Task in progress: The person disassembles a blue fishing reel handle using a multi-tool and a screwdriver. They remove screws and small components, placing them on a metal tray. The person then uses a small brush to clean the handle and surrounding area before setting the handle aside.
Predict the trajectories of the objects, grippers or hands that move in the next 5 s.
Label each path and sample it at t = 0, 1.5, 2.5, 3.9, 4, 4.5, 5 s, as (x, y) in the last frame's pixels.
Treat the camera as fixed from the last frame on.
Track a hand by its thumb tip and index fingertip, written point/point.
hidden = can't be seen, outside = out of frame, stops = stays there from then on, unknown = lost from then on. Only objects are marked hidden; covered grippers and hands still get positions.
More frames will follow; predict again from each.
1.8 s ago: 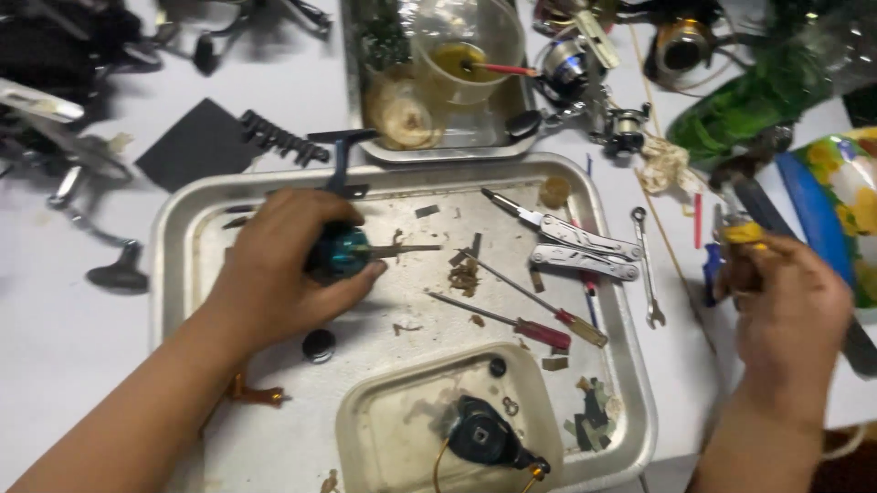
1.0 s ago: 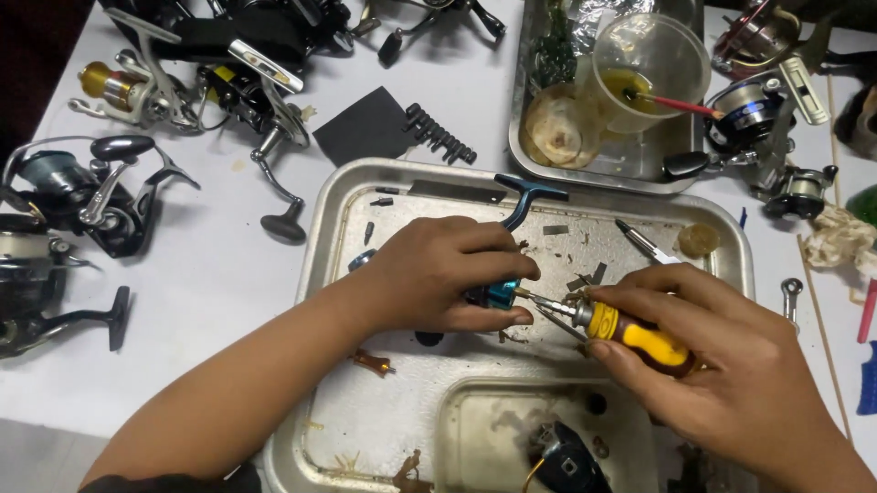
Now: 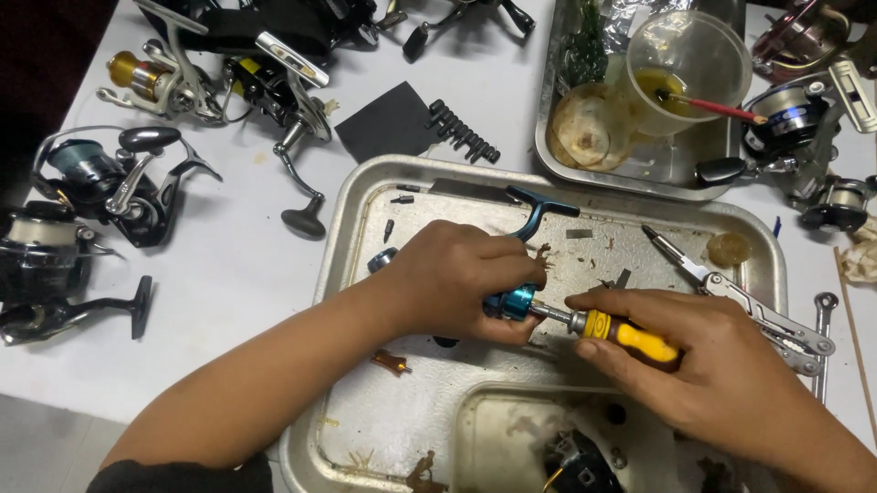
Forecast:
blue fishing reel body: (508, 299) (504, 287) (499, 269) (508, 271) (507, 274) (499, 273) (497, 277)
stubby yellow and brown screwdriver: (617, 333) (606, 334) (851, 304) (834, 307) stops
long red-handled screwdriver: (654, 377) (654, 377) (654, 377) (797, 314) (727, 337) (674, 364) (668, 364)
left hand: (533, 319)/(536, 281) (530, 306)/(538, 276) (536, 294)/(534, 266) (542, 312)/(554, 265) (542, 312)/(558, 270) (535, 310)/(543, 277) (533, 312)/(540, 282)
right hand: (583, 351)/(575, 308) (575, 341)/(565, 298) (841, 306)/(859, 269) (815, 368)/(801, 320) (753, 380)/(730, 338) (690, 382)/(660, 347) (674, 377)/(658, 349)

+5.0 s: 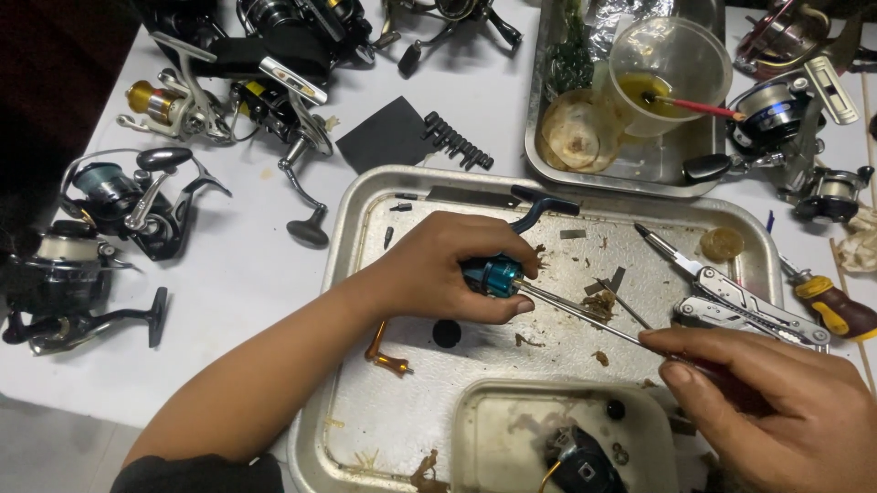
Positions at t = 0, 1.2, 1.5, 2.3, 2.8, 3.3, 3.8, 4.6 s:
blue fishing reel body: (491, 274) (495, 291) (495, 290) (491, 289) stops
long red-handled screwdriver: (658, 351) (637, 348) (626, 344) (619, 341) (614, 340) (634, 350) (637, 348) (630, 346)
right hand: (668, 366)/(651, 339) (644, 370)/(612, 331) (639, 362)/(604, 327) (635, 366)/(599, 328) (636, 371)/(596, 329) (632, 366)/(607, 320) (658, 363)/(627, 322) (646, 350)/(619, 324)

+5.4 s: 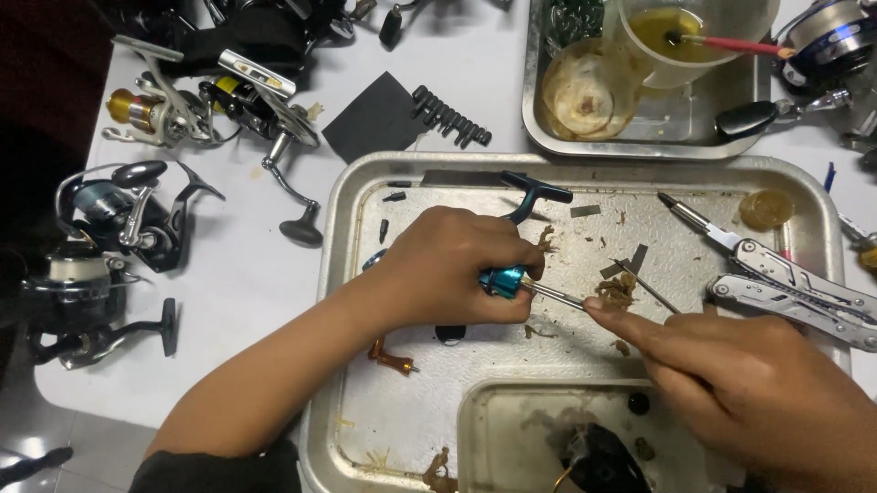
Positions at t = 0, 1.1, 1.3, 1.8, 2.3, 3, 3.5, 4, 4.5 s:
blue fishing reel body: (499, 279) (496, 278) (495, 274) (497, 239) (531, 261) (650, 297) (636, 293) (632, 312) (576, 254)
long red-handled screwdriver: (622, 322) (616, 323) (623, 319) (712, 237) (680, 295) (712, 315) stops
left hand: (524, 292)/(540, 278) (516, 291)/(530, 281) (520, 287)/(534, 272) (510, 277)/(533, 214) (552, 313)/(570, 203) (653, 348)/(698, 273) (632, 344)/(658, 161) (648, 364)/(663, 281) (606, 305)/(628, 218)
right hand: (663, 361)/(594, 308) (646, 357)/(586, 311) (665, 353)/(595, 307) (747, 292)/(716, 226) (670, 321)/(687, 300) (721, 292)/(696, 275) (647, 338)/(665, 275) (648, 360)/(681, 271) (808, 293)/(794, 274)

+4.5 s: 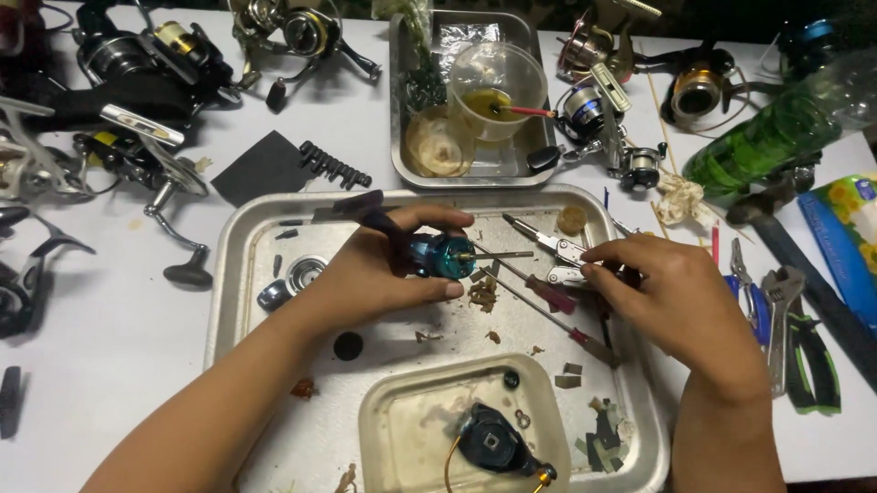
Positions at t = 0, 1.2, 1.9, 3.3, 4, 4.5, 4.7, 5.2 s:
left hand: (459, 289)/(466, 224) (456, 289)/(466, 231) (459, 281)/(470, 209) (420, 222)/(481, 225) (422, 219)/(453, 193) (421, 228)/(467, 193) (423, 235)/(470, 196) (435, 246)/(470, 213)
right hand: (593, 270)/(585, 259) (580, 258)/(582, 237) (571, 258)/(572, 241) (563, 262)/(561, 241) stops

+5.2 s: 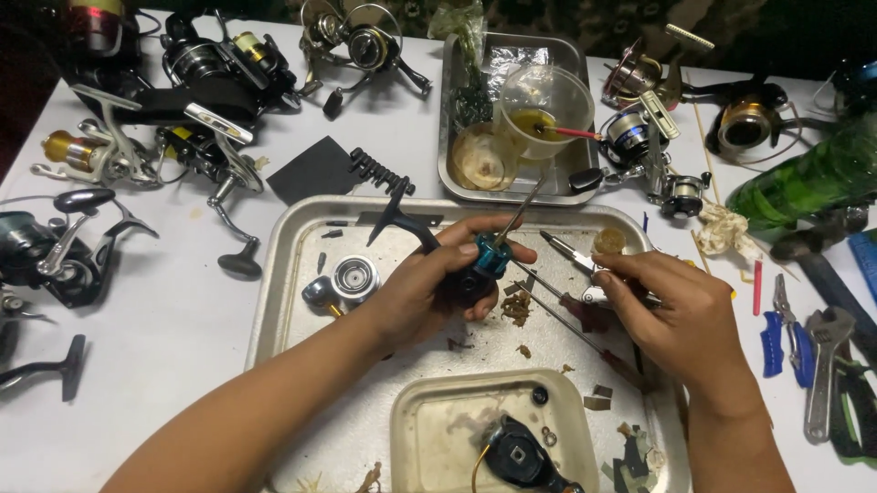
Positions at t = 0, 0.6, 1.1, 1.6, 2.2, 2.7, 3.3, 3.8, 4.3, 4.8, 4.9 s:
blue fishing reel body: (476, 268) (485, 281) (501, 314) (512, 322) (515, 320) (517, 320) (526, 311) (529, 310) (530, 311) (515, 300) (516, 301)
left hand: (479, 252)/(513, 224) (489, 278)/(528, 237) (530, 340)/(557, 277) (515, 348)/(564, 284) (519, 350)/(567, 279) (523, 346)/(570, 279) (544, 342)/(561, 258) (539, 321)/(556, 257) (529, 306)/(565, 267) (520, 307)/(543, 250) (521, 305)/(545, 252)
right hand: (598, 279)/(600, 263) (601, 279)/(600, 262) (567, 336)/(569, 301) (542, 329)/(545, 320) (546, 322)/(550, 314) (549, 320)/(553, 318) (558, 313)/(569, 314) (560, 312)/(570, 314) (561, 311)/(571, 315) (573, 312)/(589, 306) (572, 310)/(585, 309)

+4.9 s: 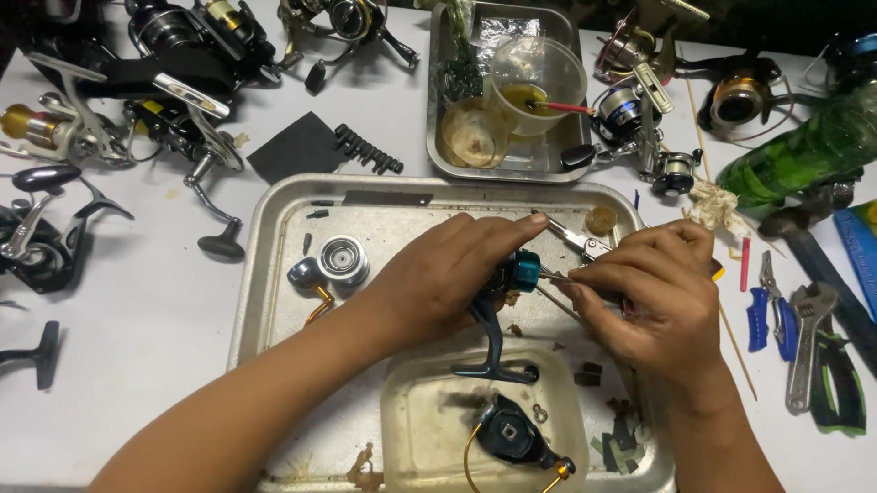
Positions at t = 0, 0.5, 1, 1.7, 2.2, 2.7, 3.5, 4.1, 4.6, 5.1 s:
blue fishing reel body: (506, 275) (506, 275) (507, 274) (521, 286) (521, 287) (523, 288) (441, 196) (424, 165) (463, 227) (483, 243)
left hand: (511, 280)/(535, 224) (507, 283)/(533, 220) (509, 283)/(534, 219) (514, 282)/(549, 237) (513, 281)/(551, 240) (518, 285)/(552, 240) (473, 220)/(458, 158) (454, 231)/(431, 133) (474, 262)/(481, 197) (501, 282)/(499, 226)
right hand: (562, 284)/(575, 283) (564, 284)/(578, 284) (566, 283)/(580, 285) (553, 286)/(563, 287) (556, 282)/(565, 291) (557, 283)/(565, 293) (607, 249)/(624, 218) (592, 251)/(604, 224) (591, 254)/(598, 230) (590, 254)/(597, 234)

